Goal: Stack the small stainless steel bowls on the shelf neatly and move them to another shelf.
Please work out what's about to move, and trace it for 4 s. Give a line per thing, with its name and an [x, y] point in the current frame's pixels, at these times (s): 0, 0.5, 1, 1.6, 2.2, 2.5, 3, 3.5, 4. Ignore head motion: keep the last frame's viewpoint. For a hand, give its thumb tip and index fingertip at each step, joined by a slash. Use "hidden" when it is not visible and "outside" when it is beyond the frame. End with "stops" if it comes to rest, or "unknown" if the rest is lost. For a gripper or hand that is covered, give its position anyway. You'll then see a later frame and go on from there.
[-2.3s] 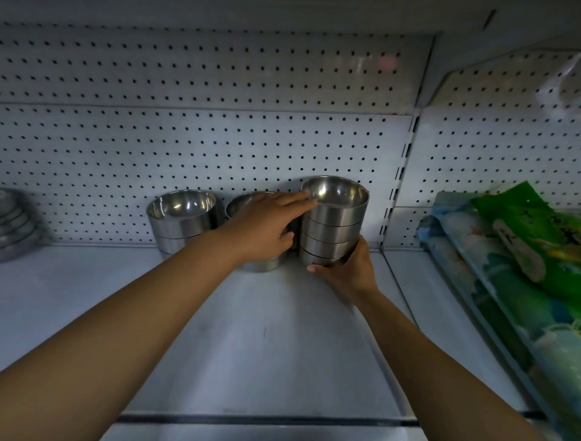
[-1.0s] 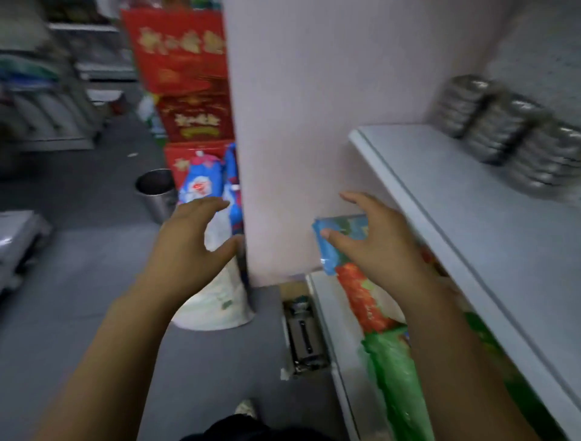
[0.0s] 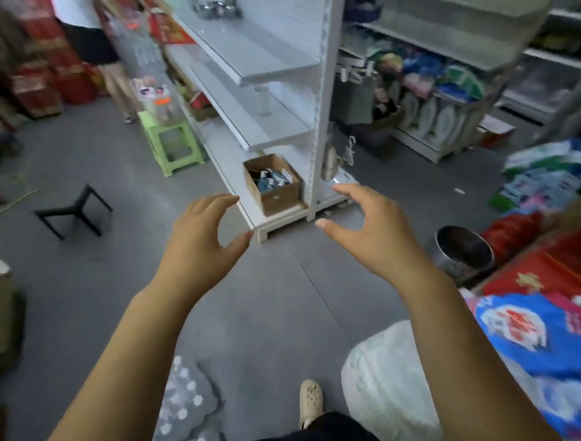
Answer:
left hand: [249, 231]/[237, 195] [191, 149]/[174, 127] [128, 70]/[114, 50] [151, 32]/[144, 16] [143, 13]/[139, 1] [142, 12]/[141, 1] [166, 5]/outside [190, 11]/[190, 1] [195, 11]/[200, 4]
right hand: [320, 221]/[331, 184] [235, 136]/[237, 115] [169, 65]/[175, 48] [182, 21]/[187, 9] [172, 15]/[181, 9] [168, 10]/[178, 5] [189, 3]/outside [213, 7]/[222, 6] [217, 11]/[224, 12]

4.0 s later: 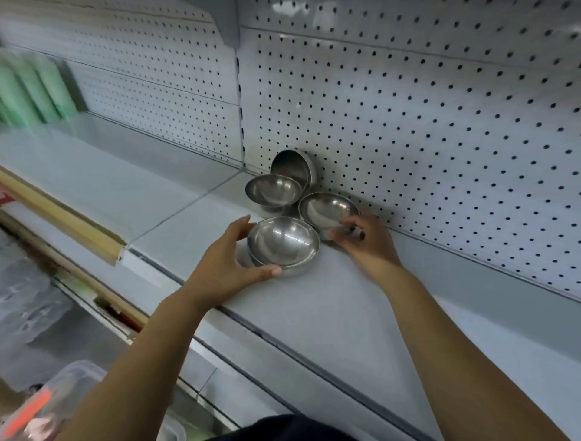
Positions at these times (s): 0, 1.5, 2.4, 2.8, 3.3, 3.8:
small stainless steel bowl: [283, 246] [288, 266] [327, 252] [325, 251] [326, 255] [325, 256]
small stainless steel bowl: [328, 214] [297, 239] [333, 230] [332, 230] [330, 246] [329, 247]
small stainless steel bowl: [273, 194] [273, 194] [272, 196] [280, 178] [329, 218] [333, 219]
left hand: [281, 272]/[253, 218] [266, 264]/[263, 236] [266, 214]/[259, 206] [267, 197]/[257, 183] [306, 227]/[304, 209] [309, 233]/[308, 214]
right hand: [329, 233]/[336, 224] [284, 278]/[322, 219] [316, 264]/[355, 222] [316, 264]/[352, 222] [314, 263]/[363, 216] [314, 264]/[358, 222]

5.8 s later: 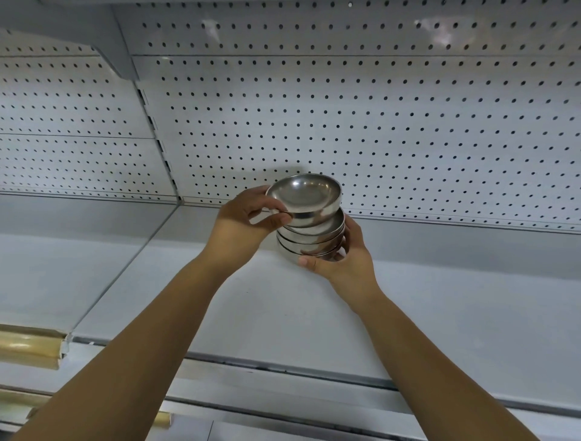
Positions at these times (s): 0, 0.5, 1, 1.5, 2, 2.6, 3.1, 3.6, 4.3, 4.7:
small stainless steel bowl: [310, 254] [311, 254] [311, 252] [321, 259] [503, 336] outside hidden hidden hidden hidden
small stainless steel bowl: [310, 245] [311, 245] [312, 244] [322, 250] [505, 323] outside hidden hidden hidden hidden
small stainless steel bowl: [310, 231] [311, 235] [311, 234] [321, 239] [508, 308] outside hidden hidden hidden hidden
small stainless steel bowl: [304, 198] [313, 208] [314, 205] [333, 207] outside hidden hidden hidden hidden hidden
left hand: [288, 219]/[286, 213] [294, 229]/[290, 218] [296, 226]/[278, 187] [311, 233]/[286, 192] [513, 307]/[458, 227] unknown
right hand: [300, 263]/[333, 216] [300, 263]/[335, 215] [300, 264]/[336, 217] [316, 268]/[342, 224] [490, 344]/[523, 279] outside unknown

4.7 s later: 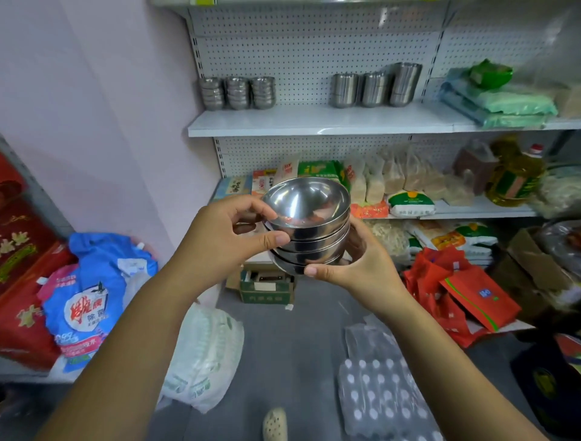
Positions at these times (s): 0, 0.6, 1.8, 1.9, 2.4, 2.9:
small stainless steel bowl: [307, 265] [308, 149] [302, 103] [300, 102] [295, 101] [292, 100]
small stainless steel bowl: [308, 254] [310, 143] [302, 100] [300, 99] [295, 99] [292, 97]
small stainless steel bowl: [308, 242] [311, 137] [302, 97] [300, 96] [294, 95] [292, 94]
small stainless steel bowl: [306, 207] [314, 117] [300, 87] [299, 86] [293, 86] [291, 85]
left hand: [286, 231]/[276, 215] [298, 126]/[298, 107] [291, 95]/[292, 88] [290, 94]/[290, 89] [284, 93]/[283, 90] [282, 94]/[281, 91]
right hand: [306, 265]/[326, 211] [309, 153]/[326, 131] [300, 106]/[307, 95] [298, 105]/[306, 94] [290, 103]/[300, 93] [288, 106]/[299, 95]

